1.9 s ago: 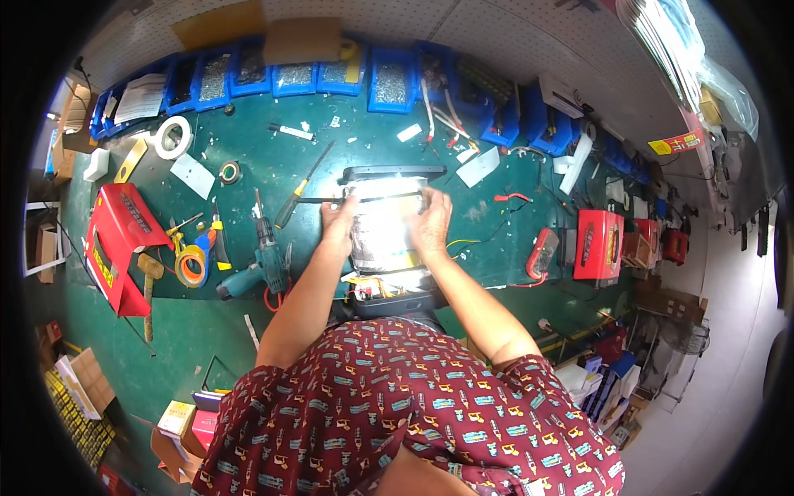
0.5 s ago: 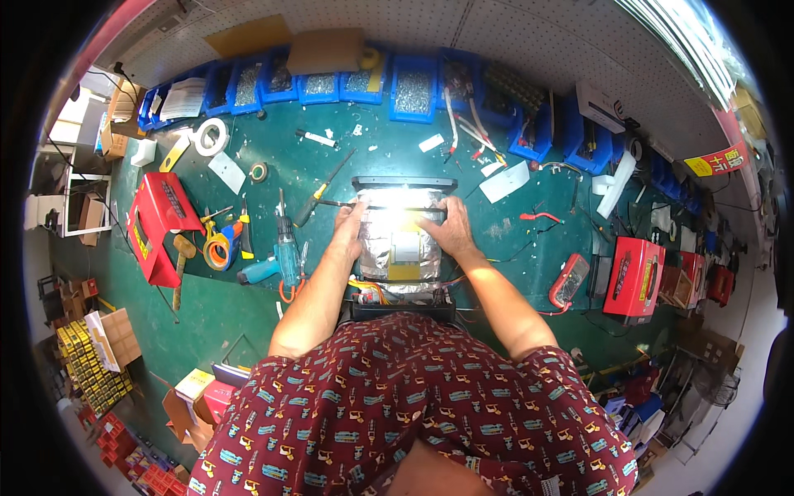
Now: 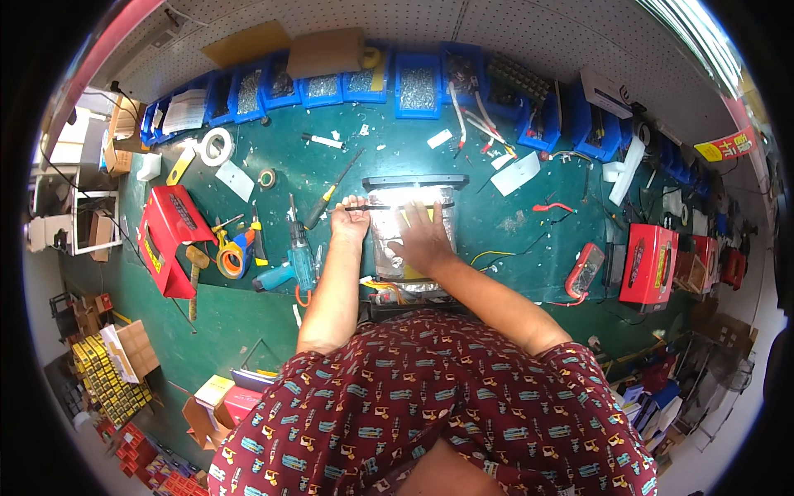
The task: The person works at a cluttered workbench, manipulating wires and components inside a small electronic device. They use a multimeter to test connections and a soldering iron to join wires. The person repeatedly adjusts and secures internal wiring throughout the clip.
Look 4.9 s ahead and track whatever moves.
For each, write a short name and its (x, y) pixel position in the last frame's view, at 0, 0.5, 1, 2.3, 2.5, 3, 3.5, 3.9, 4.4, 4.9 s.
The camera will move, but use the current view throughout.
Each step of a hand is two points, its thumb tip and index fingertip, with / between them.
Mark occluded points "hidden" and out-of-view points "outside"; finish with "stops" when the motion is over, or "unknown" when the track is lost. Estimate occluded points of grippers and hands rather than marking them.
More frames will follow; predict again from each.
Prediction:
open electronic device with foil-wrapped battery: (413, 242) (410, 239) (413, 243) (415, 241) (414, 243) (410, 249) (412, 247) (413, 241) (411, 251) (406, 256)
black zip tie: (360, 207) (353, 199) (357, 191) (346, 193) (351, 181) (340, 209) (340, 209) (340, 209) (340, 209) (347, 201)
black zip tie: (372, 279) hidden hidden hidden hidden (368, 286) (370, 288) (379, 290) (333, 288) (333, 288)
left hand: (337, 202)/(345, 200) (334, 191)/(338, 190) (352, 191)/(357, 192) (359, 186)/(367, 191) (365, 180)/(377, 182) (376, 271)/(369, 269) (376, 275)/(369, 278) (382, 283)/(376, 282) (315, 285)/(310, 290) (323, 289)/(313, 289)
right hand: (392, 245)/(396, 210) (393, 241)/(395, 211) (395, 236)/(396, 216) (382, 241)/(386, 207) (395, 248)/(391, 204) (408, 272)/(401, 229) (401, 272)/(399, 230) (398, 271)/(395, 230) (409, 264)/(401, 233) (355, 202)/(341, 182)

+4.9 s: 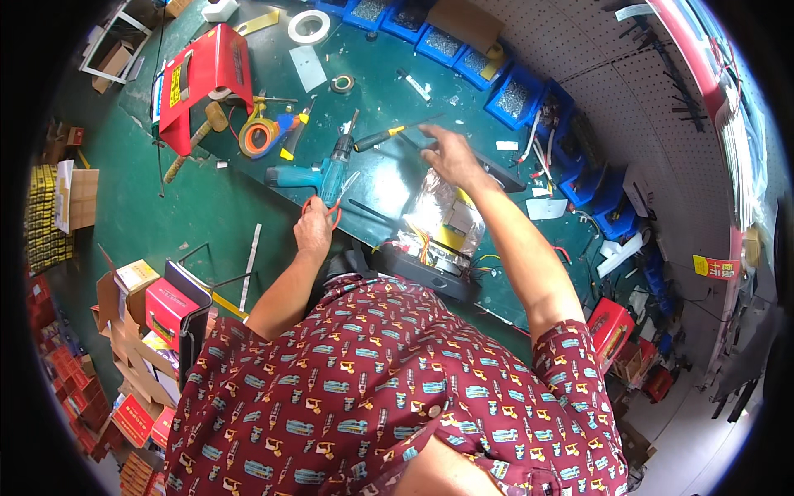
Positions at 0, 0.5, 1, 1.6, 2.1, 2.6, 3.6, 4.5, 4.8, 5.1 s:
orange-handled scissors: (330, 210) (339, 221) (374, 187) (408, 181) (377, 194) (368, 247) (349, 228) (369, 191) stops
black zip tie: (429, 145) (428, 133) (450, 129) (438, 131) (472, 116) hidden hidden (525, 255) stops
black zip tie: (372, 213) (372, 213) (372, 213) (372, 213) (372, 213) (365, 193) (486, 145) (531, 258) stops
yellow and orange wires with connector: (419, 237) (419, 237) (419, 237) (419, 237) (419, 237) (419, 237) (419, 237) (417, 231) (437, 238) (438, 233)
left hand: (328, 216)/(319, 211) (336, 231)/(328, 225) (374, 202)/(367, 190) (411, 190)/(405, 177) (379, 206)/(369, 206) (368, 257)/(362, 245) (349, 233)/(338, 234) (392, 210)/(395, 214) (424, 209)/(424, 215) (434, 209)/(434, 204)
right hand: (427, 152)/(423, 128) (429, 146)/(435, 148) (447, 144)/(455, 151) (434, 143)/(443, 154) (498, 103)/(494, 116) (380, 221)/(383, 204) (469, 142)/(464, 154) (481, 249)/(485, 238) (456, 232)/(455, 221) (454, 214)/(454, 205)

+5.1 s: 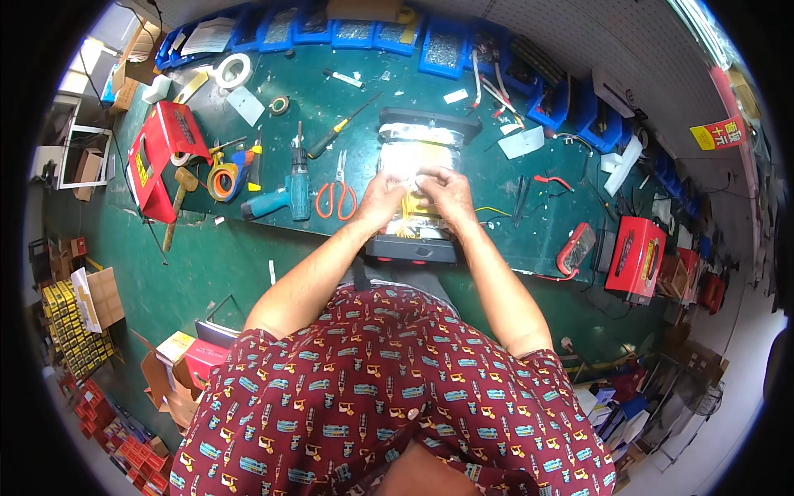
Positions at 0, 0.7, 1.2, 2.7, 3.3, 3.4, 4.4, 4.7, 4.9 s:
left hand: (403, 184)/(402, 179) (398, 193)/(397, 179) (401, 194)/(402, 182) (366, 203)/(367, 198) (373, 206)/(376, 212) (373, 207)/(376, 213) (417, 193)/(417, 195) (415, 197)/(412, 195) (417, 203)/(416, 201)
right hand: (420, 180)/(419, 172) (438, 190)/(444, 176) (438, 191)/(443, 186) (450, 196)/(452, 186) (438, 207)/(438, 202) (438, 208)/(437, 202) (431, 199)/(431, 195) (427, 200)/(428, 193) (428, 206)/(429, 203)

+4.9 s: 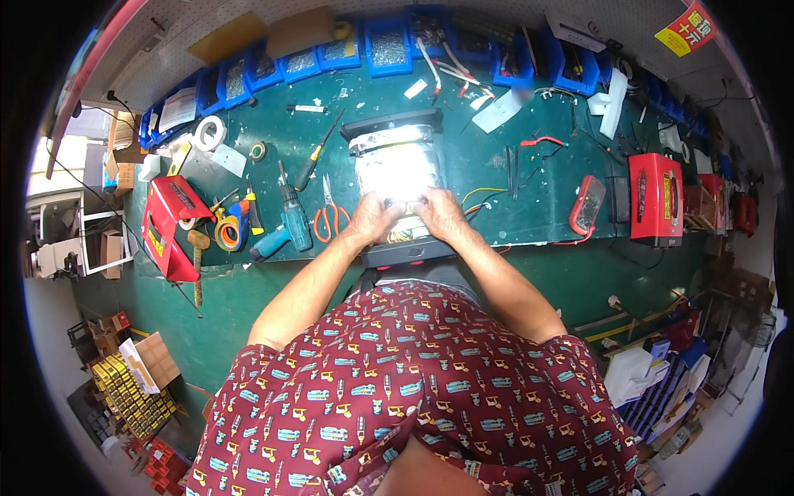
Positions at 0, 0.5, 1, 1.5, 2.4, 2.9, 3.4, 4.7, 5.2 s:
left hand: (404, 205)/(403, 203) (404, 207)/(402, 207) (394, 200)/(391, 198) (395, 195)/(393, 192) (389, 182)/(388, 179) (380, 128)/(383, 131) (371, 134)/(372, 137) (390, 161)/(390, 163) (389, 164)/(384, 167)
right hand: (416, 205)/(418, 201) (413, 208)/(414, 208) (429, 190)/(432, 187) (433, 194)/(436, 191) (428, 197)/(430, 194) (436, 197)/(438, 193) (434, 198)/(437, 194) (428, 199)/(431, 195) (427, 198)/(430, 195)

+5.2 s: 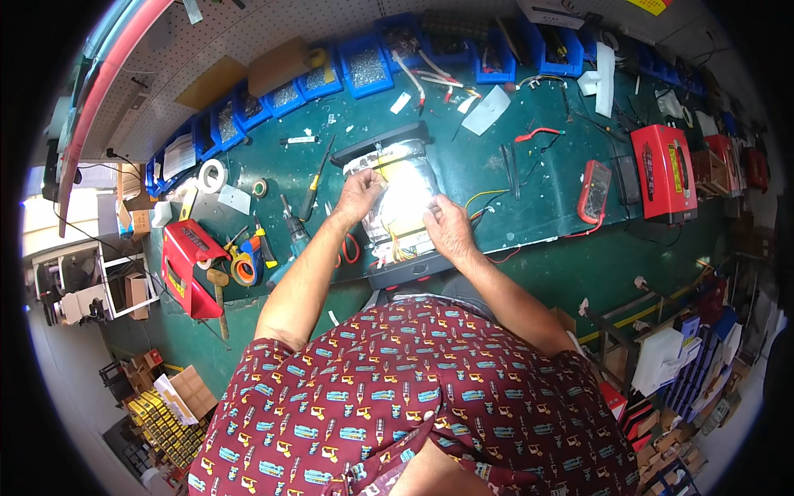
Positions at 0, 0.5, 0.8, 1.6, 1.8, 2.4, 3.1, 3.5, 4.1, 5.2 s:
long red, yellow and black cable with plugs: (509, 255) (509, 255) (509, 255) (509, 255) (509, 255) (509, 255) (509, 255) (520, 249) (483, 218) (460, 237)
left hand: (385, 184)/(380, 187) (384, 186)/(380, 190) (384, 188)/(380, 189) (386, 191)/(381, 189) (387, 192)/(382, 189) (368, 237)/(372, 233) (424, 283)/(416, 264) (416, 276)/(402, 257) (405, 282)/(393, 261) (403, 302)/(395, 280)
right hand: (426, 213)/(429, 208) (427, 212)/(430, 207) (427, 212)/(430, 207) (433, 206)/(435, 202) (477, 191)/(480, 186) (491, 210)/(494, 211) (480, 242)/(480, 230) (467, 253)/(470, 247) (465, 229)/(467, 228) (464, 240)/(461, 242)

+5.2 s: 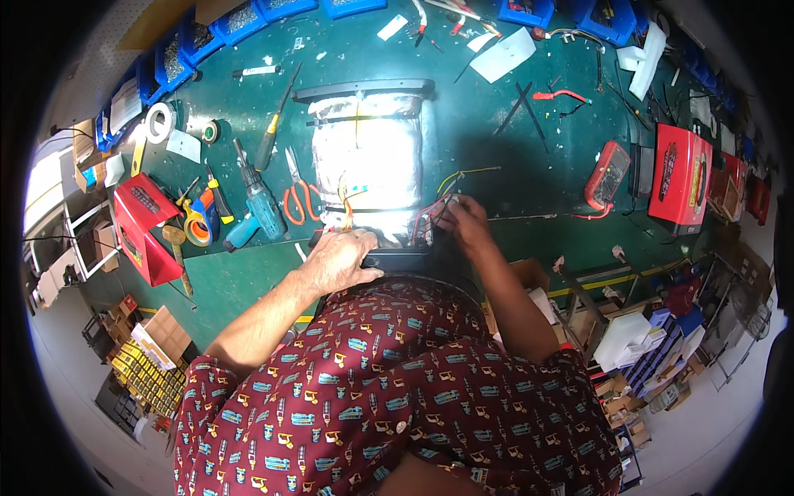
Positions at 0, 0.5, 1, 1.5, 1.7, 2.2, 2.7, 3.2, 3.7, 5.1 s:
long red, yellow and black cable with plugs: (449, 208) (446, 210) (455, 208) (456, 210) (459, 207) (468, 232) (491, 218) (496, 158) (496, 135) (496, 135)
left hand: (375, 275)/(367, 249) (375, 274)/(365, 249) (373, 273)/(361, 251) (378, 274)/(373, 246) (389, 270)/(380, 246) (389, 267)/(380, 242) (384, 266)/(378, 238) (387, 266)/(379, 241) (391, 265)/(381, 241) (393, 263)/(377, 245)
right hand: (451, 199)/(447, 200) (450, 197)/(447, 199) (459, 200)/(456, 200) (466, 202)/(463, 200) (466, 199)/(464, 197) (469, 238)/(471, 235) (499, 227)/(497, 223) (507, 155)/(506, 144) (437, 201)/(433, 207) (436, 198)/(438, 203)

